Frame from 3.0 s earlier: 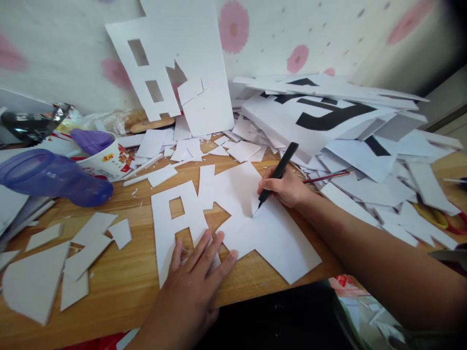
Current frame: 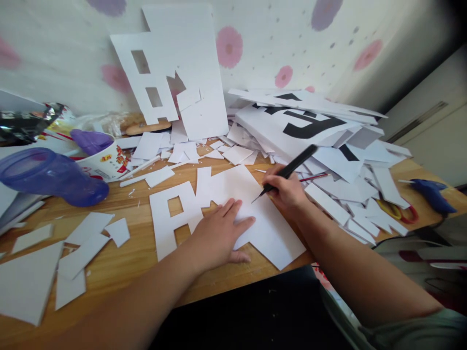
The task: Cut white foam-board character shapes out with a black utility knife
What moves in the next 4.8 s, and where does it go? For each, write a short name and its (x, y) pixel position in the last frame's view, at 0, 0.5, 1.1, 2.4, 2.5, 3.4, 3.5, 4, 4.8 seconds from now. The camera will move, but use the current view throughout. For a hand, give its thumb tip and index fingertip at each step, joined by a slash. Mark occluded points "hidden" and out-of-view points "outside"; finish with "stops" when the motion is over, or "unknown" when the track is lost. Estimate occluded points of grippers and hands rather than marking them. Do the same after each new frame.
black utility knife: (287, 170) (318, 200) (306, 227) (309, 252) (312, 256) (325, 217) (308, 213) (293, 197) (359, 240)
left hand: (246, 260)/(251, 218) (245, 247)/(246, 219) (244, 246)/(245, 215) (246, 244)/(246, 216) (247, 243)/(246, 215) (244, 245)/(247, 214) (241, 247)/(247, 214) (231, 229)/(245, 220) (224, 204)/(229, 200)
right hand: (264, 176)/(270, 180) (282, 199)/(288, 192) (267, 216)/(271, 209) (273, 231)/(273, 229) (273, 231)/(273, 230) (299, 235)/(290, 216) (290, 235)/(280, 215) (273, 223)/(266, 214) (319, 226)/(327, 225)

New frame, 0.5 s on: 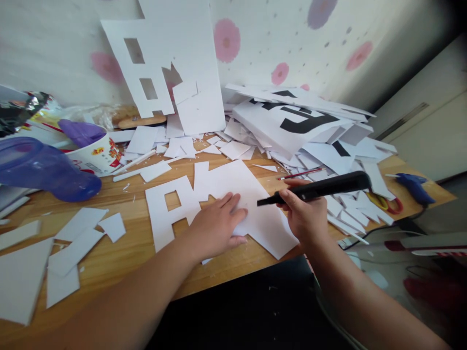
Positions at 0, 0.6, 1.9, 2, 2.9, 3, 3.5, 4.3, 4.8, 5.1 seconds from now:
black utility knife: (314, 191) (303, 218) (307, 240) (309, 243) (322, 206) (305, 203) (291, 188) (352, 227) (322, 269) (316, 271)
left hand: (244, 240)/(244, 212) (242, 239)/(243, 209) (245, 236)/(244, 210) (245, 236)/(244, 209) (242, 238)/(245, 208) (240, 240)/(245, 208) (229, 223)/(243, 214) (223, 197)/(228, 194) (232, 237)/(246, 220) (232, 238)/(246, 221)
right hand: (280, 190)/(286, 185) (265, 208)/(269, 202) (271, 222)/(271, 220) (271, 223)/(272, 221) (297, 224)/(288, 207) (288, 224)/(278, 207) (272, 214)/(265, 205) (315, 216)/(322, 214) (271, 244)/(275, 236) (267, 245)/(268, 237)

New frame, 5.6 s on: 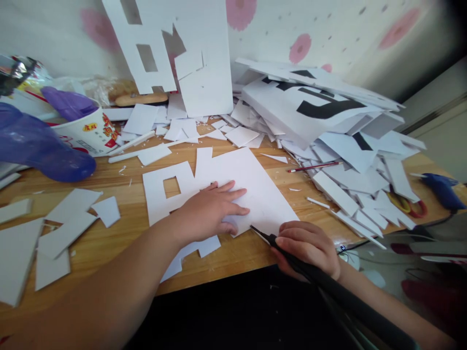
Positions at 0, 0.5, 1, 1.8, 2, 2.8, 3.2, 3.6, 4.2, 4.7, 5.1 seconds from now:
black utility knife: (328, 287) (337, 210) (304, 188) (306, 192) (304, 189) (307, 193) (297, 186) (298, 186) (298, 183) (300, 181) (298, 179)
right hand: (276, 246)/(273, 248) (298, 220)/(295, 204) (275, 216)/(269, 204) (276, 217)/(270, 207) (275, 218)/(267, 209) (285, 224)/(266, 204) (263, 190)/(273, 190) (267, 193)/(276, 194) (268, 189)/(277, 193) (268, 188)/(277, 191) (260, 199)/(272, 199)

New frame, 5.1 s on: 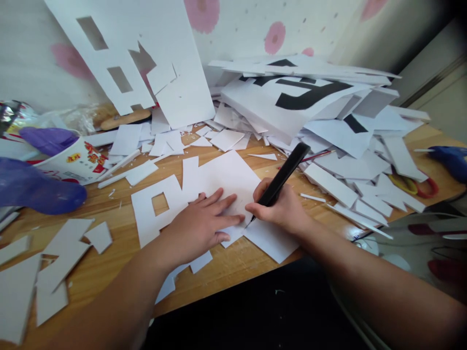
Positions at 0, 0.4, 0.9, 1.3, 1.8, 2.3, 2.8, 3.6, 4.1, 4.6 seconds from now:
black utility knife: (278, 182) (282, 181) (279, 176) (281, 168) (364, 155) (301, 187) (310, 197) stops
white foam-board character with two window cutouts: (215, 193) (215, 193) (215, 193) (215, 193) (215, 193) (215, 193) (210, 192) (203, 182) (192, 182) (199, 179)
left hand: (227, 235)/(244, 219) (227, 235)/(243, 219) (228, 235)/(244, 219) (228, 234)/(243, 220) (224, 245)/(239, 226) (143, 287)/(148, 270) (136, 279)/(139, 259) (185, 230)/(197, 211) (193, 227)/(191, 200) (195, 229)/(199, 215)
right hand: (245, 206)/(259, 204) (251, 199)/(263, 201) (248, 200)/(261, 199) (253, 193)/(264, 194) (302, 185)/(316, 186) (292, 193)/(297, 178) (267, 206)/(266, 197) (261, 223)/(252, 209) (249, 228)/(239, 216) (247, 221)/(233, 209)

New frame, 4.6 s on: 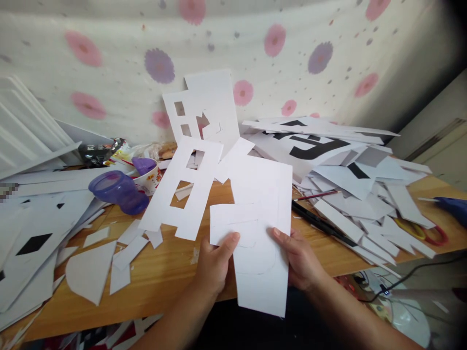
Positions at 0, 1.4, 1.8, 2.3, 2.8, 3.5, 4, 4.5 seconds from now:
black utility knife: (320, 223) (324, 202) (301, 220) (251, 219) (249, 216) (244, 225) (246, 233) (243, 238)
white foam-board character with two window cutouts: (236, 199) (241, 224) (241, 227) (239, 232) stops
left hand: (235, 231)/(234, 225) (221, 231)/(219, 214) (227, 271)/(228, 244) stops
right hand: (271, 230)/(259, 224) (330, 220)/(332, 201) (268, 222)/(280, 217) (230, 216)/(239, 216) (230, 216)/(239, 218) (232, 225)/(233, 216) (231, 232)/(232, 225) (228, 237)/(227, 229)

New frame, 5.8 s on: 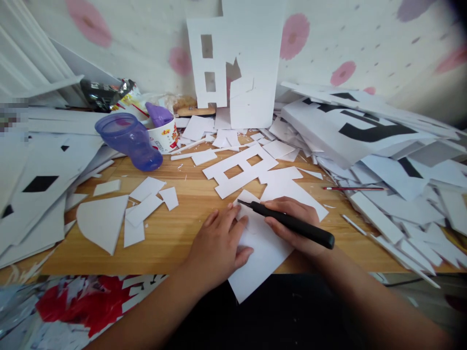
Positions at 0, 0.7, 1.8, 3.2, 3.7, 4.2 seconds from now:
black utility knife: (287, 222) (308, 229) (335, 243) (302, 250) (293, 280) (300, 290)
left hand: (245, 248)/(246, 218) (244, 245)/(246, 218) (245, 244)/(245, 218) (249, 271)/(249, 240) (252, 303)/(247, 240) (251, 290)/(248, 240)
right hand: (268, 220)/(263, 208) (286, 227)/(280, 216) (310, 240)/(303, 230) (278, 243)/(277, 234) (271, 259)/(267, 252) (274, 263)/(270, 256)

